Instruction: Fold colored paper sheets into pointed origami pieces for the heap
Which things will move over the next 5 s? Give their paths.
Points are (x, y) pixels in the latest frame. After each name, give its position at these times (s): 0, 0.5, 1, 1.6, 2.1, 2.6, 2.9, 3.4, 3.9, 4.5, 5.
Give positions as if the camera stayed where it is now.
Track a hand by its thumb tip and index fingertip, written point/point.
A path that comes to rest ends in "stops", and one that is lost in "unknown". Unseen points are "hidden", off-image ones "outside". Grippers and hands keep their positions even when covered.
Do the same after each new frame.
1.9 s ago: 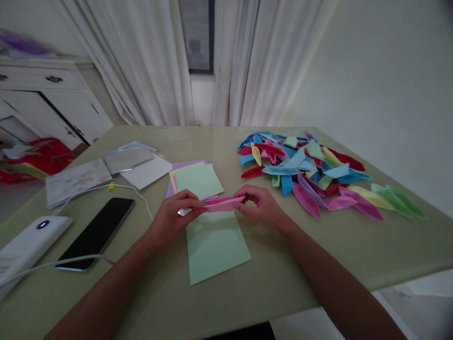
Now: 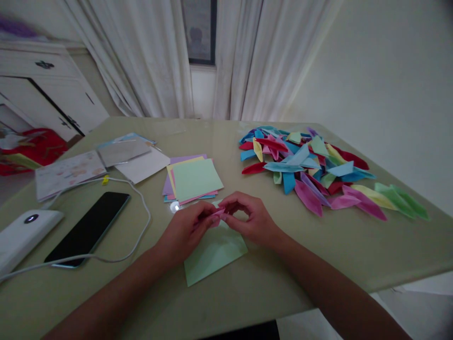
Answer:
pink folded origami piece: (216, 216) (216, 216) (214, 217) (215, 214) (215, 198) (215, 202) (216, 202) (218, 199) (219, 198) (218, 206) (227, 201)
left hand: (220, 218)/(219, 218) (217, 217)/(215, 220) (217, 218)/(212, 224) (214, 216)/(207, 219) (202, 201)/(203, 202) (201, 204)/(206, 200) (201, 200)/(204, 202) (203, 204)/(204, 202) (199, 200)/(205, 197) (202, 206)/(209, 205) (205, 206)/(209, 205)
right hand: (221, 217)/(219, 208) (220, 213)/(222, 208) (220, 214)/(219, 214) (223, 210)/(221, 211) (234, 194)/(233, 194) (230, 201)/(229, 200) (232, 196)/(230, 199) (235, 196)/(235, 198) (239, 192)/(236, 185) (232, 201)/(227, 200) (241, 193)/(238, 195)

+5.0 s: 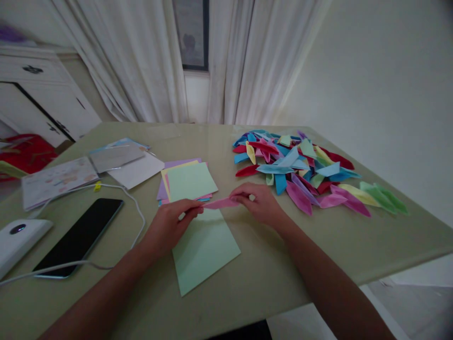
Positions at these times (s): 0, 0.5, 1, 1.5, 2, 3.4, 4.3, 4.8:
pink folded origami piece: (221, 203) (252, 179) (281, 157) stops
light green paper sheet: (204, 248) (203, 245) (198, 234) (212, 203) (215, 194) (215, 238) (213, 254) (211, 241)
left hand: (199, 209)/(204, 208) (203, 222)/(203, 209) (200, 204)/(200, 203) (195, 200)/(192, 197) (200, 208)/(201, 195) (215, 223)/(213, 224) (212, 218)/(210, 218) (203, 207)/(203, 207)

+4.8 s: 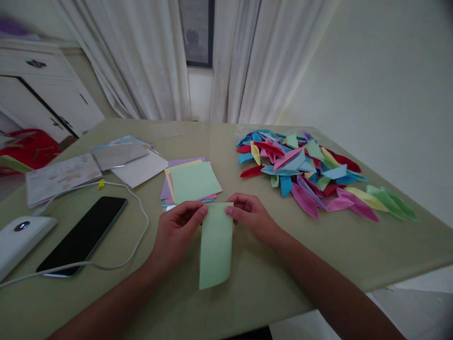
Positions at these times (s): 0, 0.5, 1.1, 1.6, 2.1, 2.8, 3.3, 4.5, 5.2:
light green paper sheet: (217, 244) (215, 240) (210, 229) (201, 209) (217, 203) (219, 181) (220, 186) (218, 196) (221, 188)
left hand: (209, 208)/(208, 208) (202, 202)/(201, 202) (197, 197)/(196, 200) (182, 186)/(182, 187) (192, 193)/(195, 191) (198, 201)/(195, 181) (204, 205)/(205, 197) (203, 203)/(204, 198) (203, 201)/(198, 187)
right hand: (224, 209)/(225, 210) (223, 206)/(228, 220) (221, 217)/(223, 227) (223, 207)/(220, 202) (235, 194)/(234, 192) (245, 188)/(246, 178) (240, 200)/(236, 193) (237, 202)/(233, 204) (237, 191)/(244, 197)

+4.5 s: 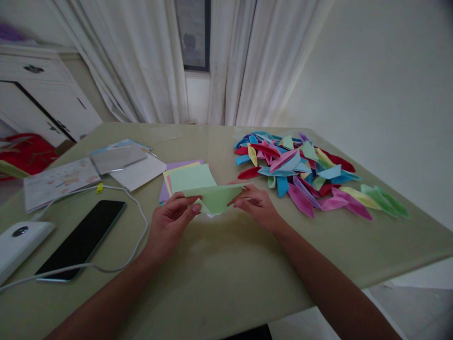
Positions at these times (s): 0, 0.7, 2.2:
light green paper sheet: (215, 197) (218, 189) (223, 191)
left hand: (201, 205)/(202, 200) (201, 203)/(196, 189) (212, 214)/(207, 216)
right hand: (234, 203)/(231, 205) (234, 193)/(241, 198) (217, 219)/(211, 203)

